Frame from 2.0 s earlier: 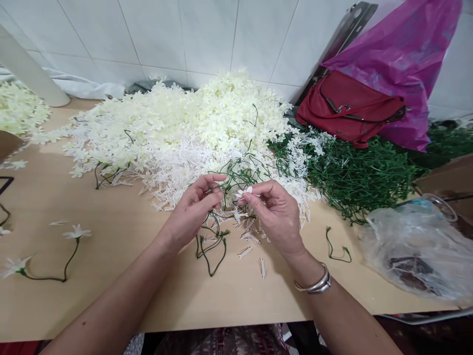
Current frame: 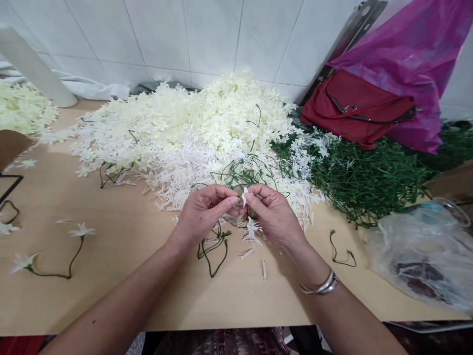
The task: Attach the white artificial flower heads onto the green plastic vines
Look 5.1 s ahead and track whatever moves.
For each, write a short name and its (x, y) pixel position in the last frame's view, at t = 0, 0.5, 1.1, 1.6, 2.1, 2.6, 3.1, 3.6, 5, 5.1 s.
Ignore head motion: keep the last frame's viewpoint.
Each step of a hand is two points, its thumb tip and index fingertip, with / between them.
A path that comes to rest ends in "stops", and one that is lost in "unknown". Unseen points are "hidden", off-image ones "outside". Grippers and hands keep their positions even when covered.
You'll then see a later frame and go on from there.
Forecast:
green plastic vine: (233, 219) (232, 224) (235, 225) (81, 149) (69, 176) stops
white artificial flower head: (244, 196) (240, 198) (241, 197) (71, 128) hidden hidden hidden hidden hidden hidden
white artificial flower head: hidden hidden hidden hidden hidden (233, 197) (272, 181) (255, 188) (228, 188) (229, 187)
left hand: (240, 198)/(238, 200) (240, 199)/(238, 202) (244, 199)/(240, 201) (163, 155)/(179, 145) (230, 197)/(231, 189) (226, 196)/(230, 189) (229, 195)/(232, 180) (225, 186)/(227, 175) (231, 182)/(226, 186) (228, 180)/(225, 184)
right hand: (243, 193)/(244, 198) (239, 195)/(244, 201) (241, 194)/(246, 198) (269, 179)/(261, 186) (262, 186)/(257, 189) (236, 197)/(233, 196) (265, 187)/(276, 187) (255, 189)/(259, 186) (251, 196)/(253, 191) (267, 187)/(267, 183)

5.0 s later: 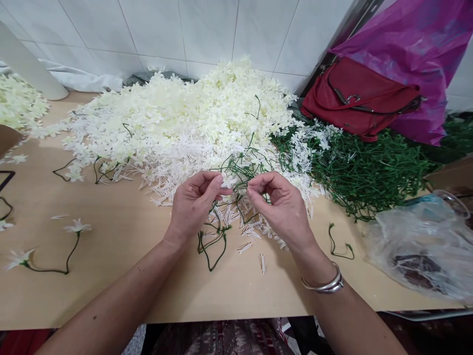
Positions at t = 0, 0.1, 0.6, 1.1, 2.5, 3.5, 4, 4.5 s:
white artificial flower head: (225, 182) (227, 181) (226, 182) (231, 184) (242, 189) (277, 169) (275, 172) (273, 171)
white plastic flower stamen: hidden hidden (235, 205) (243, 188) (243, 189) hidden hidden hidden
left hand: (229, 175)/(224, 180) (225, 174)/(222, 178) (223, 176)/(220, 180) (230, 182)/(227, 184) (239, 191)/(239, 188) (227, 199)/(234, 201) (236, 193)/(238, 193) (233, 185)/(233, 185)
right hand: (249, 190)/(251, 185) (266, 180)/(265, 177) (240, 202)/(236, 212) (243, 193)/(251, 197) (246, 188)/(245, 175) (278, 169)/(282, 168) (274, 170)/(279, 170) (274, 171)/(275, 168)

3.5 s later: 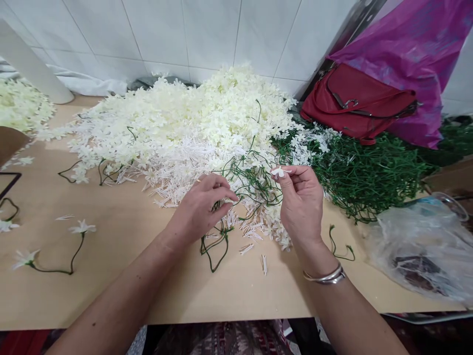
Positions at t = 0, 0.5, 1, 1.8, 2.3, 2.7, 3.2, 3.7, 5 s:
white artificial flower head: (278, 172) (275, 174) (274, 174) (255, 188) (249, 196) (246, 200) (241, 197) stops
green plastic vine: hidden (239, 195) (237, 189) (225, 182) (233, 205) (230, 209) (227, 216) (230, 214) (229, 219)
left hand: (229, 201)/(236, 203) (237, 195)/(240, 195) (235, 187)/(235, 187) (226, 186)/(226, 174) (233, 194)/(237, 193) (238, 199)/(239, 197) (239, 199)/(236, 203) (242, 194)/(239, 195) (239, 199)/(238, 203)
right hand: (278, 171)/(282, 171) (275, 172)/(280, 172) (274, 173)/(276, 171) (252, 189)/(253, 181) (248, 194)/(249, 193) (245, 196)/(248, 196) (239, 195)/(244, 198) (241, 195)/(243, 192) (239, 194)/(244, 198)

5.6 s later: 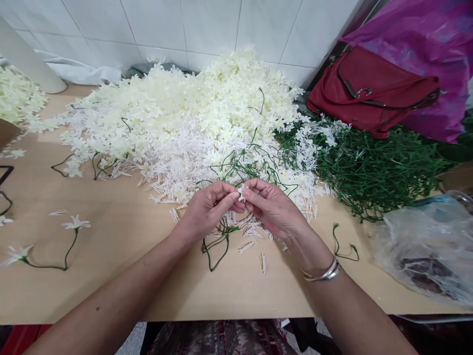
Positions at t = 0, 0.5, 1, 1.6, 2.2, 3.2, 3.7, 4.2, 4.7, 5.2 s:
left hand: (240, 195)/(239, 200) (237, 188)/(235, 190) (238, 187)/(234, 190) (238, 188)/(235, 191) (239, 191)/(238, 194) (237, 195)/(235, 201) (238, 189)/(237, 190) (238, 192)/(237, 192) (240, 191)/(239, 192) (238, 189)/(232, 193)
right hand: (240, 190)/(243, 192) (247, 185)/(242, 184) (242, 185)/(249, 186) (244, 188)/(250, 188) (244, 188)/(249, 189) (237, 194)/(243, 197) (250, 180)/(245, 181) (243, 189)/(248, 188) (238, 192)/(246, 192) (235, 193)/(233, 188)

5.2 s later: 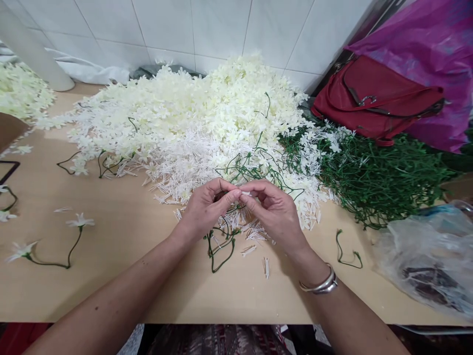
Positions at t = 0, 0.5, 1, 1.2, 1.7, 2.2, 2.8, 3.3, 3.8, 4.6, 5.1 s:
white artificial flower head: (245, 193) (255, 190) (254, 191) (252, 191) (250, 196) (243, 198) (246, 195) stops
left hand: (245, 193)/(238, 196) (236, 185)/(235, 179) (237, 191)/(239, 189) (242, 191)/(237, 190) (244, 195)/(242, 195) (243, 196)/(238, 202) (244, 197)/(241, 194) (243, 192)/(240, 197) (242, 191)/(241, 197) (242, 188)/(239, 194) (245, 192)/(240, 198)
right hand: (242, 196)/(241, 191) (254, 188)/(254, 187) (252, 190)/(254, 188) (253, 191)/(254, 191) (247, 196)/(250, 195) (240, 199)/(245, 198) (243, 194)/(249, 193) (244, 193)/(249, 194) (243, 192)/(244, 190) (245, 191)/(249, 191) (242, 193)/(246, 194)

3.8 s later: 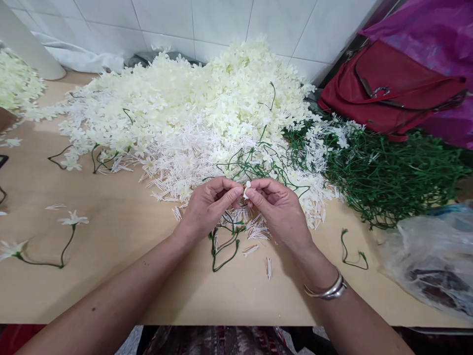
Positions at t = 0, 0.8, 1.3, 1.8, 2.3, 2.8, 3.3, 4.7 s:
white artificial flower head: (247, 189) (250, 189) (249, 190) (246, 188) (248, 181) (249, 193) (240, 193) outside
green plastic vine: (231, 216) (232, 214) (234, 216) (232, 215) (240, 203) (237, 216) (233, 202) outside
left hand: (244, 188)/(243, 195) (244, 186)/(241, 192) (248, 190)/(242, 196) (246, 189)/(239, 197) (242, 181)/(238, 184) (247, 190)/(245, 197) (232, 174)/(234, 157) (237, 182)/(236, 185)
right hand: (245, 190)/(247, 188) (248, 189)/(252, 189) (245, 191)/(249, 192) (243, 190)/(248, 191) (268, 175)/(255, 172) (249, 191)/(251, 192) (260, 185)/(260, 183) (259, 195)/(268, 199)

